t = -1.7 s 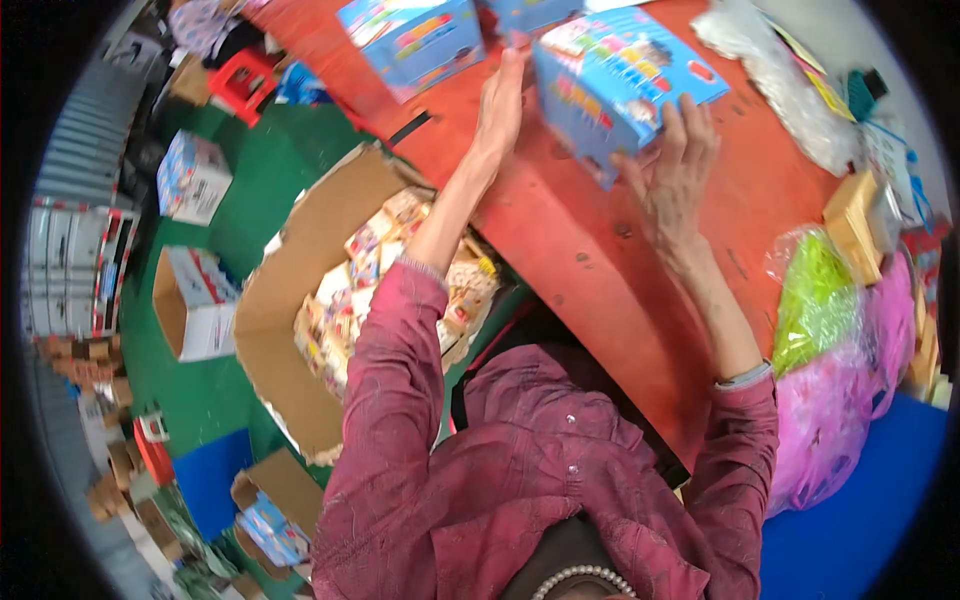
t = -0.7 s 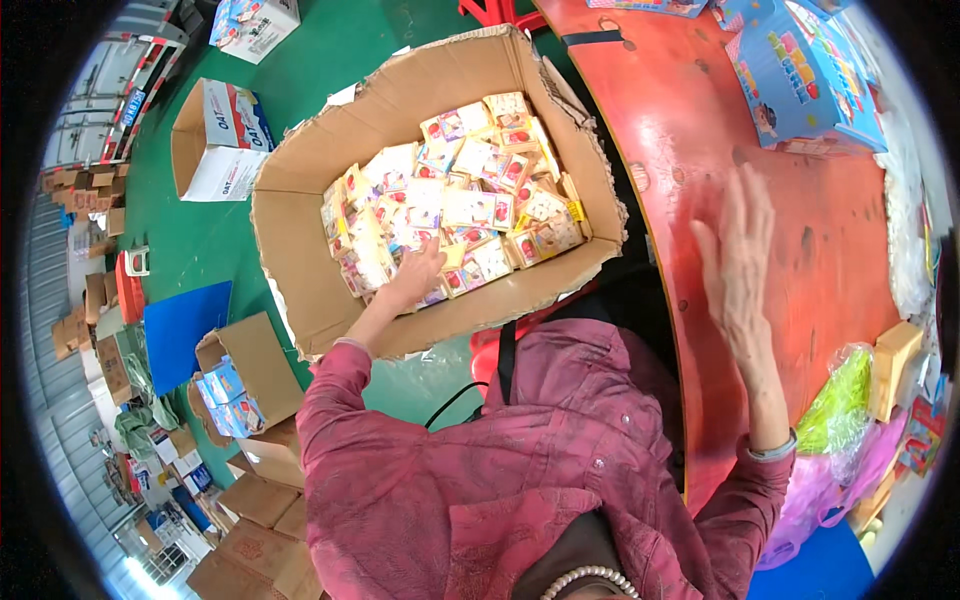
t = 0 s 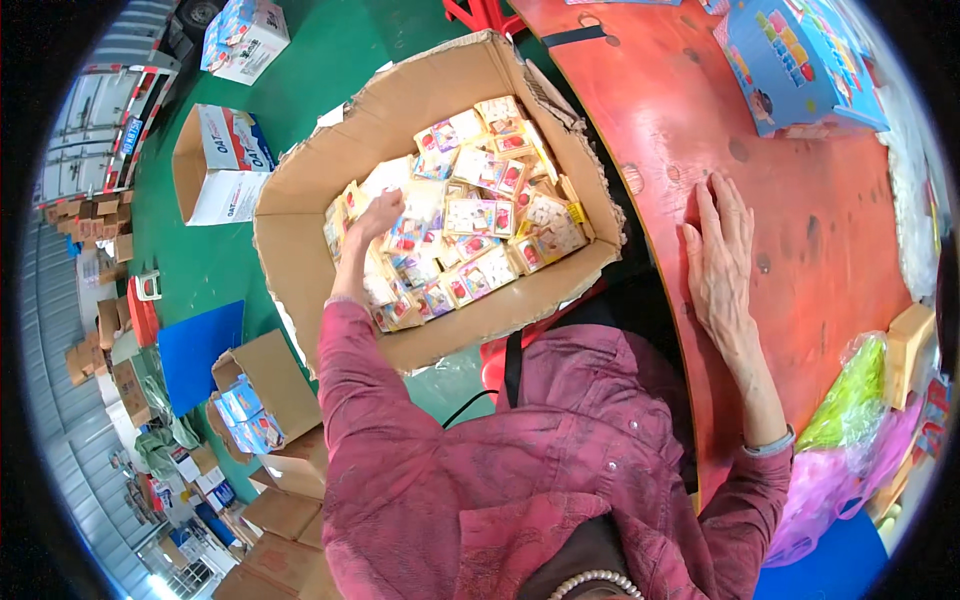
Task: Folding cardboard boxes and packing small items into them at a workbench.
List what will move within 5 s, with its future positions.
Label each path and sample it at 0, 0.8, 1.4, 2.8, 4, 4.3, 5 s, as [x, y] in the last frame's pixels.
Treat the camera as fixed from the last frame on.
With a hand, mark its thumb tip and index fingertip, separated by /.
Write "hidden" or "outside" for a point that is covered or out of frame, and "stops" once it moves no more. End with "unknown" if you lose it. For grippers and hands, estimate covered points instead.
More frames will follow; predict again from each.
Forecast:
stack of snack packets: [408, 207] [412, 201] [476, 196] [463, 172] [811, 275] [798, 256] [779, 239]
left hand: [404, 205]/[401, 208] [421, 212]/[420, 213] [488, 189]/[497, 194] [452, 156]/[462, 155] [760, 272]/[808, 252] [752, 260]/[793, 232] [740, 259]/[754, 159]

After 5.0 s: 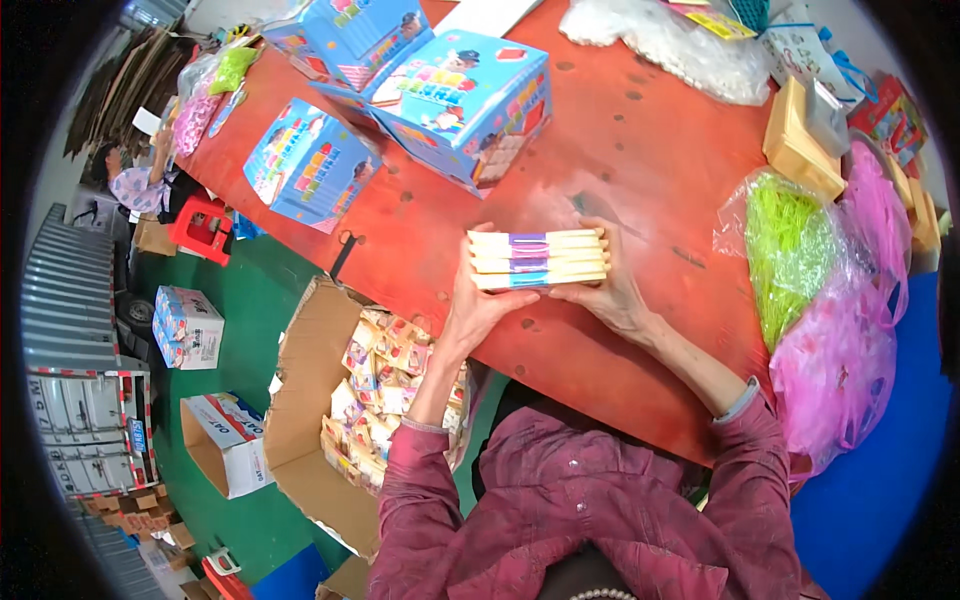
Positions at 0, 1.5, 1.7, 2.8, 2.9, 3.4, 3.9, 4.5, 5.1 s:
blue printed display box: [462, 105] [458, 108] [439, 132] [251, 130] [250, 133] [254, 120] [255, 122] stops
stack of snack packets: [538, 258] [512, 266] stops
left hand: [537, 296]/[488, 221] [474, 191]/[374, 121] [459, 219]/[350, 144] [233, 194]/[225, 168] [233, 190]/[235, 166] [236, 174]/[244, 157] [231, 197]/[251, 163] [189, 185]/[219, 160] [247, 201]/[235, 177]
right hand: [548, 295]/[576, 219] [547, 48]/[529, 76] [535, 64]/[516, 84] [291, 84]/[314, 76] [293, 85]/[317, 82] [306, 91]/[324, 77] [311, 94]/[327, 75] [297, 131]/[332, 93] [314, 60]/[322, 82]

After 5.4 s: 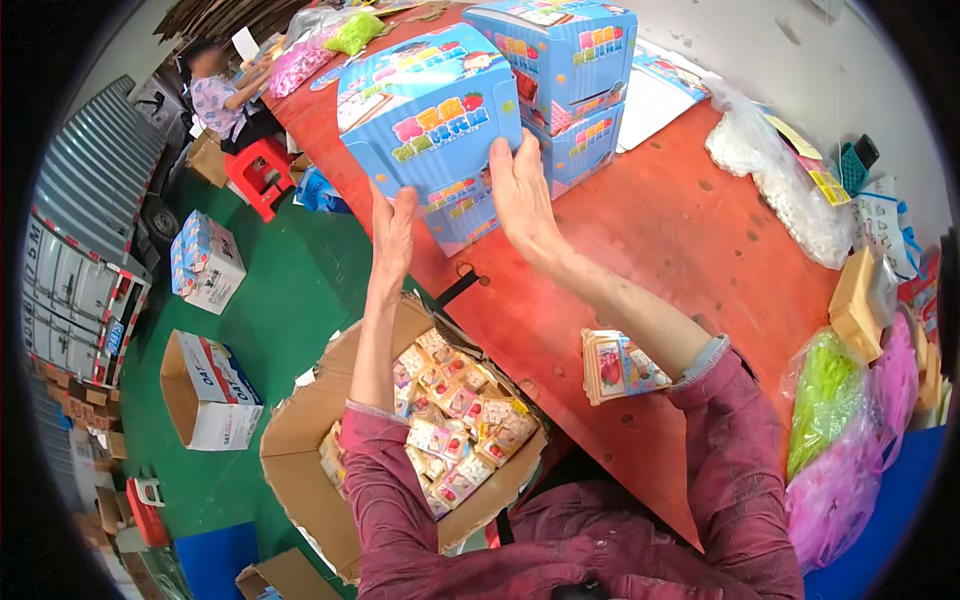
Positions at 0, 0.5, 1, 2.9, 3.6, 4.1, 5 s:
left hand: [405, 184]/[383, 158] [435, 170]/[385, 149] [433, 168]/[384, 148] [602, 245]/[598, 212] [602, 245]/[598, 213] unknown
right hand: [500, 139]/[514, 132] [516, 109]/[513, 119] [508, 111]/[509, 117] [653, 133]/[648, 125] [638, 137]/[640, 134] [631, 139]/[637, 134] [611, 149]/[627, 153]

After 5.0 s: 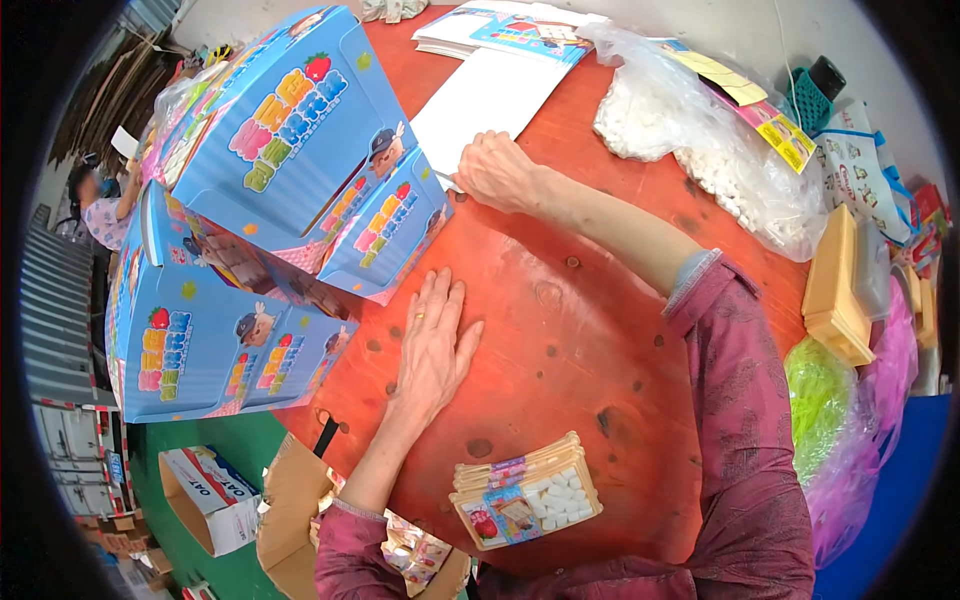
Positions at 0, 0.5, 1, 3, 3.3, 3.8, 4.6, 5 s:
stack of snack packets: [525, 493] [525, 493] [525, 493] [364, 533] hidden hidden hidden hidden
blue and white folding box blank: [480, 111] [491, 97] outside hidden [820, 310] [801, 352] outside outside
right hand: [465, 175]/[488, 171] [474, 156]/[478, 152] outside unknown

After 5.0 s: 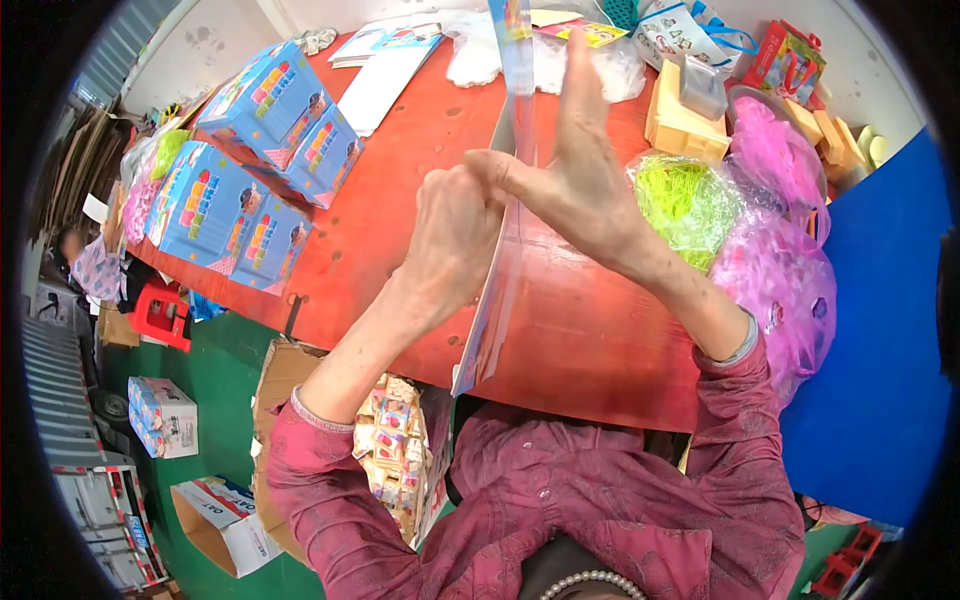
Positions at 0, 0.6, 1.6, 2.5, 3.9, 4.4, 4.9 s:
blue and white folding box blank: [507, 217] [498, 180] [451, 177] [498, 206] [517, 206] [513, 205] [511, 215]
left hand: [491, 181]/[489, 199] [365, 192]/[348, 156] [483, 300]/[458, 292] [482, 217]/[437, 199] [522, 263]/[452, 180] [494, 211]/[430, 179] [514, 214]/[420, 185]
right hand: [486, 139]/[579, 33] [595, 119]/[613, 128] [526, 198]/[528, 113] [549, 124]/[577, 123] [527, 187]/[545, 183] [531, 211]/[534, 185] [545, 237]/[533, 182]

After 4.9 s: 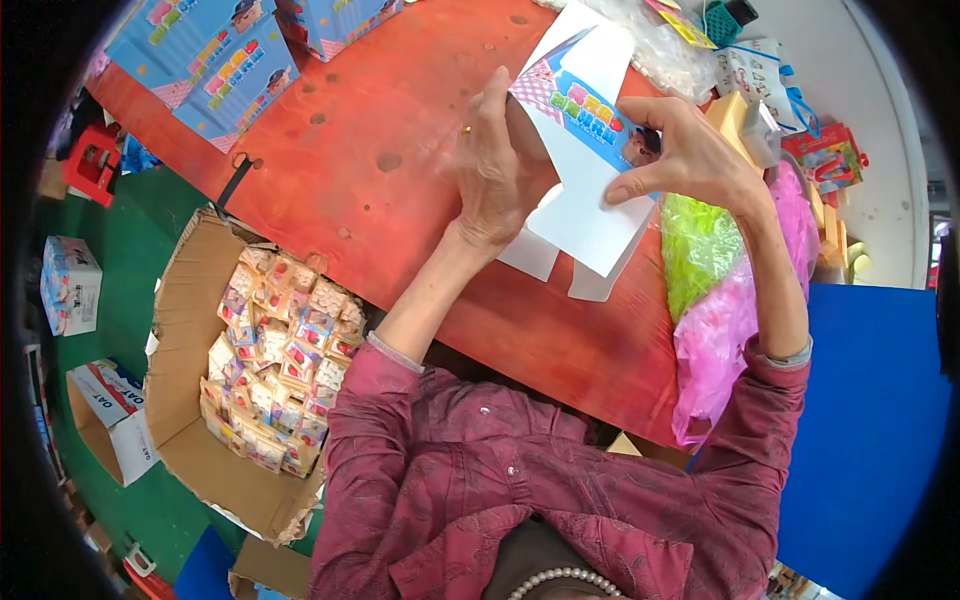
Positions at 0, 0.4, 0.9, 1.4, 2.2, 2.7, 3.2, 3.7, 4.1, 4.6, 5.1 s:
blue and white folding box blank: [582, 157] [579, 158] [569, 162] [564, 159] [558, 158] [597, 140] [602, 144] [573, 128] [584, 130] [560, 129] [566, 125]
left hand: [573, 156]/[499, 72] [568, 162]/[496, 70] [554, 137]/[492, 65] [555, 161]/[508, 80] [529, 142]/[511, 103] [588, 75]/[607, 21] [585, 101]/[601, 62] [561, 102]/[555, 73] [567, 104]/[553, 69] [570, 79]/[549, 65] [556, 94]/[583, 29]
right hand: [612, 199]/[615, 136] [625, 179]/[640, 130] [595, 203]/[599, 115] [598, 188]/[591, 60] [610, 126]/[594, 57] [574, 158]/[616, 77] [553, 170]/[550, 175] [560, 142]/[533, 132] [569, 146]/[555, 150] [542, 143]/[529, 137] [553, 142]/[534, 126]

